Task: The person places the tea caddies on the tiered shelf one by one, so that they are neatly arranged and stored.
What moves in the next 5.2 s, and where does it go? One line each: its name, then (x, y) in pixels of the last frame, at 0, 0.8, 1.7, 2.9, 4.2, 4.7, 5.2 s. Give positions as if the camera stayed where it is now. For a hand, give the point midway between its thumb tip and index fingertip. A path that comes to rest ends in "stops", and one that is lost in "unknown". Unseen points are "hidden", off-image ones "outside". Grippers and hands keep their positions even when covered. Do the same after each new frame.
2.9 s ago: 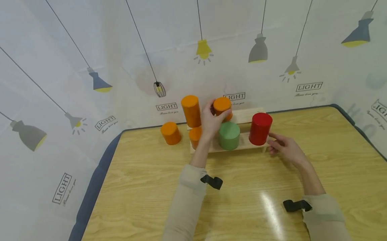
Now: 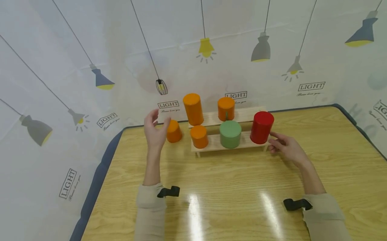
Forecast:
wide orange tea caddy: (173, 131) (172, 131) (166, 125) (173, 108) (245, 98) (253, 96) (255, 101)
left hand: (166, 114) (170, 124) (166, 120) (173, 103) (244, 95) (250, 93) (252, 96)

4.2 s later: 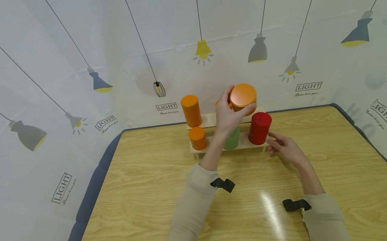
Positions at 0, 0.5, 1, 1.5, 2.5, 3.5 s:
wide orange tea caddy: (242, 99) (250, 97) (253, 102) stops
left hand: (242, 96) (248, 94) (250, 97) (250, 97) (255, 87) (243, 93)

